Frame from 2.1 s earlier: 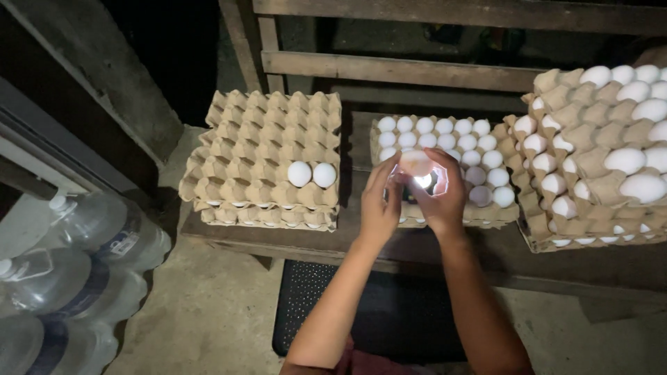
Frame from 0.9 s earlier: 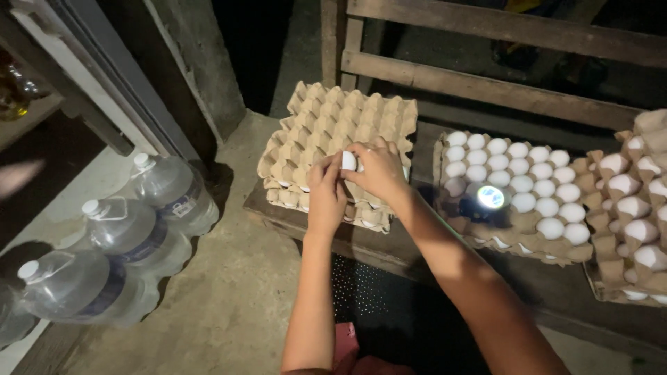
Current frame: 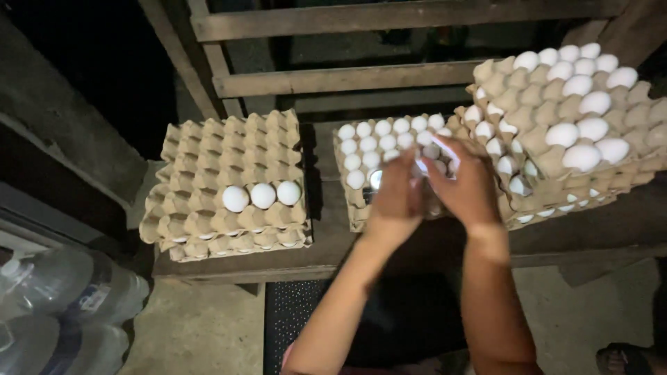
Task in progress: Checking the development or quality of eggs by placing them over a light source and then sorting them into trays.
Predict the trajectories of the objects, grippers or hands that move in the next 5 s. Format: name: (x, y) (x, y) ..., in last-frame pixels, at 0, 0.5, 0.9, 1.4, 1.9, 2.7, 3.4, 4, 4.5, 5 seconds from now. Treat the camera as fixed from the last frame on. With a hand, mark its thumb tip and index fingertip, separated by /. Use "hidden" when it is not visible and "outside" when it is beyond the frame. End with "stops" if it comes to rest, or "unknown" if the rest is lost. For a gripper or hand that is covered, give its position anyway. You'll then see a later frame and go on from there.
white egg: hidden hidden hidden (456, 180) (399, 175) (392, 175) stops
left hand: (412, 181)/(411, 154) (457, 188)/(459, 172) (459, 194)/(454, 176) (461, 194)/(450, 165) (401, 190)/(393, 163) (391, 190)/(385, 166) (388, 190)/(383, 167) stops
right hand: (421, 161)/(434, 135) (465, 208)/(470, 179) (462, 197)/(467, 185) (468, 186)/(470, 174) (407, 187)/(413, 166) (398, 187)/(403, 167) (397, 190)/(403, 167) stops

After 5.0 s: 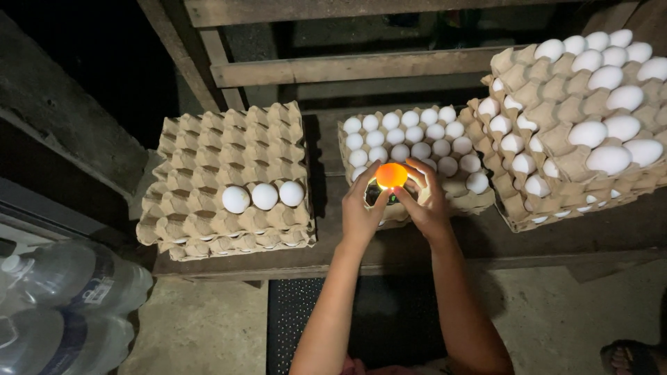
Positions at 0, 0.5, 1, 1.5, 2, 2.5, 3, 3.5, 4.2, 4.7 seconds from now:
white egg: (391, 175) (392, 174) (395, 175) (401, 175) (398, 177) (399, 175) (400, 170) (344, 172) (194, 202) (197, 205)
left hand: (389, 190)/(379, 161) (391, 190)/(380, 162) (393, 193)/(386, 164) (399, 191)/(391, 166) (397, 190)/(388, 166) (396, 190)/(387, 166) (394, 192)/(388, 163) (343, 194)/(325, 168) (207, 213)/(180, 202) (207, 215)/(183, 201)
right hand: (395, 190)/(409, 159) (397, 189)/(405, 165) (401, 191)/(409, 165) (402, 193)/(412, 166) (400, 192)/(409, 165) (404, 191)/(412, 163) (404, 188)/(409, 160) (352, 188)/(357, 158) (188, 214)/(179, 192) (190, 216)/(184, 196)

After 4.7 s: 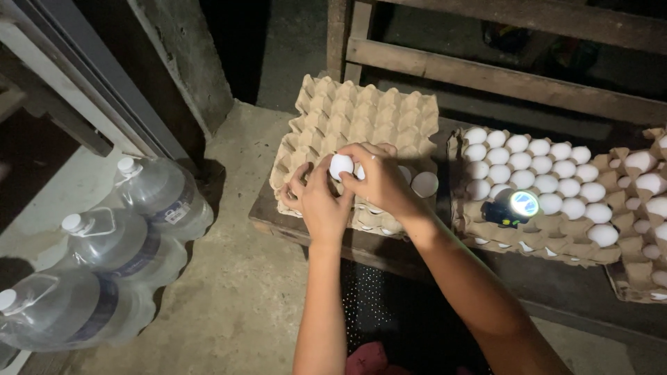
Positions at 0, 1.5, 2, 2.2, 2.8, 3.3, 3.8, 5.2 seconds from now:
white egg: (602, 235) (607, 229) (600, 232) (597, 228) (578, 201) (529, 199) (532, 206) (527, 209)
left hand: (349, 180)/(332, 159) (619, 255)/(632, 231) (626, 245)/(639, 221) (621, 249)/(631, 218) (621, 217)/(619, 188) (547, 223)/(554, 190) (552, 233)/(559, 197) (554, 229)/(554, 197)
right hand: (341, 176)/(341, 155) (635, 238)/(660, 219) (625, 246)/(638, 222) (624, 236)/(637, 217) (606, 216)/(643, 195) (545, 215)/(572, 191) (546, 220)/(575, 198) (532, 222)/(564, 196)

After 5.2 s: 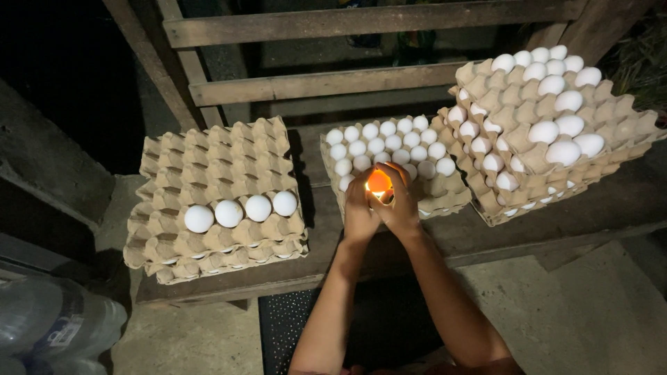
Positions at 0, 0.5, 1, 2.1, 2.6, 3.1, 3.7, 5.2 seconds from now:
white egg: (379, 181) (382, 181) (382, 181) (383, 181) (384, 180) (374, 175) (185, 213) hidden
left hand: (386, 193)/(372, 168) (389, 194)/(372, 170) (387, 195)/(373, 170) (391, 192)/(374, 168) (391, 191)/(374, 167) (382, 189)/(362, 163) (200, 220)/(171, 200) (168, 239)/(147, 204)
right hand: (369, 194)/(379, 164) (370, 194)/(386, 161) (368, 196)/(386, 164) (373, 197)/(391, 165) (373, 197)/(389, 165) (360, 191)/(381, 158) (199, 214)/(185, 193) (183, 195)/(175, 184)

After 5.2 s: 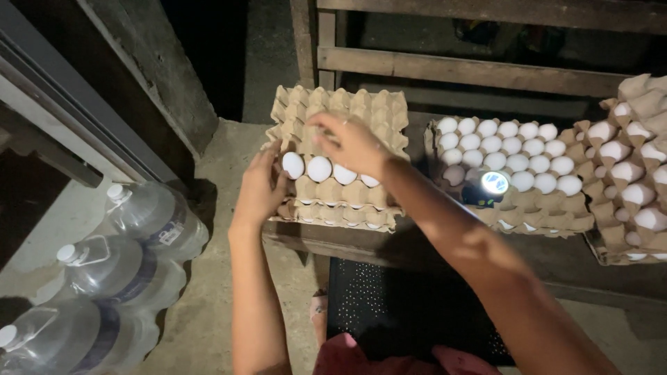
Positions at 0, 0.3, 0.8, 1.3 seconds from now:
white egg: (293, 165) (290, 168) (285, 153) (291, 165)
left hand: (288, 177)/(281, 141) (285, 183)/(301, 153) (291, 158)/(279, 145) (291, 175)/(286, 155)
right hand: (312, 140)/(306, 128) (323, 144)/(318, 129) (303, 167)/(289, 140) (297, 171)/(278, 159)

